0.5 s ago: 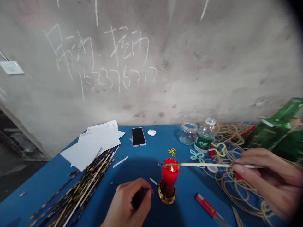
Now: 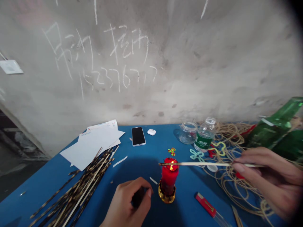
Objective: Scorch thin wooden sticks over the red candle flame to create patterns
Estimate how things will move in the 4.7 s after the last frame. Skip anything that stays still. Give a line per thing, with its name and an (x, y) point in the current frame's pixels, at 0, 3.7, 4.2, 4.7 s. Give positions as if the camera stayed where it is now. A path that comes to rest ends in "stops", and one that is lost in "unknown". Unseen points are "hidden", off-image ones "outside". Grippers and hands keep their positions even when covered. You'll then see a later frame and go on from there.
thin wooden stick with scorched tip: (211, 165) hidden hidden (191, 159)

